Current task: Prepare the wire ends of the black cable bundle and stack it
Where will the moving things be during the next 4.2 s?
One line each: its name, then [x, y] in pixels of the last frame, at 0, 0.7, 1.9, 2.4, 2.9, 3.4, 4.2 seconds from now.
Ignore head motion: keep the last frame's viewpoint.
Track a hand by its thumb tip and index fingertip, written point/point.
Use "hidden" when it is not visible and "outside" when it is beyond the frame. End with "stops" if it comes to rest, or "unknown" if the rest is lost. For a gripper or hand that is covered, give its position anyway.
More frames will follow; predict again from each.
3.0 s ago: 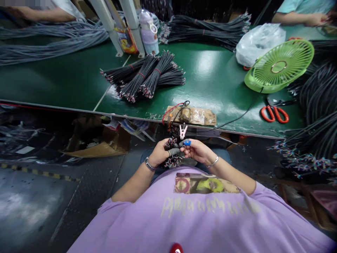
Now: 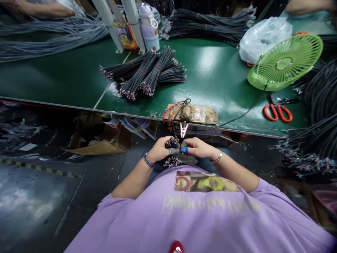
black cable bundle: [172, 151] [171, 149] [168, 136] [169, 137] [170, 146] [171, 151] [168, 141]
left hand: [181, 153]/[178, 147] [177, 147]/[174, 143] [178, 137]/[175, 134] [179, 138]/[175, 136] [180, 144]/[175, 141] [178, 150]/[175, 146] [178, 139]/[174, 136]
right hand: [181, 152]/[184, 152] [179, 150]/[183, 150] [187, 118]/[180, 127] [191, 119]/[181, 128] [181, 145]/[185, 147] [183, 141]/[187, 144] [185, 123]/[181, 129]

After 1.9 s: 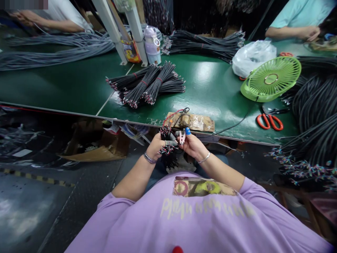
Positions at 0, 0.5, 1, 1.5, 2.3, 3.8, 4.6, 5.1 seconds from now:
black cable bundle: [167, 143] [169, 143] [170, 153] [171, 158] [168, 147] [171, 156] [169, 158] [167, 159]
left hand: [178, 144]/[174, 141] [179, 145]/[174, 142] [179, 151]/[174, 148] [177, 156]/[175, 153] [178, 145]/[173, 143] [181, 157]/[178, 152] [177, 154]/[174, 154] [177, 156]/[175, 156]
right hand: [186, 126]/[179, 134] [190, 127]/[180, 135] [180, 152]/[184, 154] [182, 147]/[186, 151] [184, 131]/[181, 137] [179, 150]/[182, 151] [181, 152]/[184, 153] [183, 147]/[185, 149]

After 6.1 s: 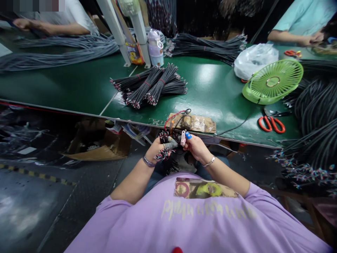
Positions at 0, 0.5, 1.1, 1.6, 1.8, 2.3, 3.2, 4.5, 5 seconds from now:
black cable bundle: [165, 145] [166, 147] [167, 149] [171, 155] [172, 160] [169, 156] [169, 157] [167, 150] [169, 152]
left hand: [177, 144]/[175, 145] [177, 145]/[175, 145] [178, 148]/[176, 148] [180, 155]/[178, 153] [181, 161]/[182, 152] [179, 153]/[176, 155] [178, 152]/[174, 152] [177, 146]/[177, 144] [180, 148]/[178, 146]
right hand: [186, 133]/[184, 141] [188, 128]/[180, 135] [191, 134]/[182, 137] [182, 150]/[183, 151] [177, 153]/[177, 149] [179, 153]/[178, 150] [184, 150]/[182, 149] [188, 130]/[182, 138] [190, 130]/[182, 136]

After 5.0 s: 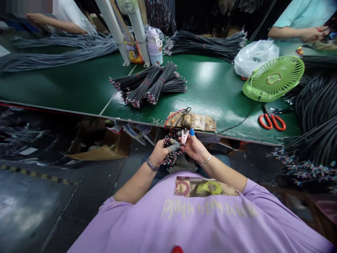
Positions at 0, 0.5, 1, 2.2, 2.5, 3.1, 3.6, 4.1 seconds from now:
black cable bundle: [170, 151] [171, 153] [174, 158] [170, 155] [169, 155] [171, 158] [175, 159] [171, 155]
left hand: [180, 147]/[179, 145] [180, 149]/[177, 151] [181, 157]/[183, 147] [181, 152]/[178, 152] [180, 152]/[177, 151] [181, 159]/[178, 154] [179, 154]/[179, 152] [177, 148]/[176, 146]
right hand: [191, 128]/[182, 135] [186, 142]/[184, 148] [175, 153]/[175, 149] [184, 147]/[183, 148] [184, 147]/[182, 147] [181, 152]/[184, 152] [185, 149]/[189, 154] [189, 134]/[185, 141]

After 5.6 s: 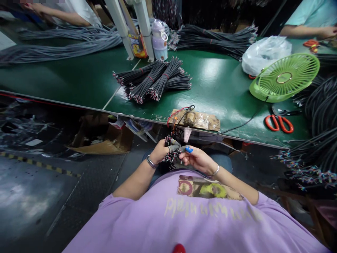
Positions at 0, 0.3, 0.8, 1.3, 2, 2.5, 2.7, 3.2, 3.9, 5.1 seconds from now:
left hand: [181, 148]/[179, 148] [183, 156]/[184, 148] [184, 155]/[184, 142] [182, 150]/[179, 150] [180, 151]/[177, 151] [180, 150]/[178, 148] [180, 150]/[178, 148] [180, 149]/[179, 147] [178, 144]/[179, 141] [181, 147]/[178, 149]
right hand: [187, 146]/[185, 151] [179, 150]/[179, 146] [179, 149]/[180, 148] [184, 146]/[185, 146] [185, 148]/[184, 146] [187, 144]/[186, 145] [186, 146]/[186, 146] [184, 150]/[185, 147] [190, 130]/[186, 136] [189, 138]/[185, 145]

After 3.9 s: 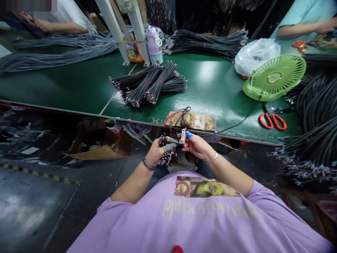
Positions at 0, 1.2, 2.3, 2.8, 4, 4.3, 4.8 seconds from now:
black cable bundle: [166, 150] [170, 154] [173, 157] [171, 158] [171, 158] [170, 157] [173, 165]
left hand: [176, 146]/[177, 143] [178, 149]/[176, 151] [182, 156]/[182, 146] [179, 152]/[176, 152] [179, 152]/[176, 152] [178, 151]/[176, 151] [180, 160]/[179, 159]
right hand: [187, 131]/[183, 138] [186, 139]/[182, 147] [180, 151]/[181, 149] [185, 144]/[183, 146] [183, 148]/[182, 147] [182, 150]/[182, 147] [183, 158]/[184, 157]

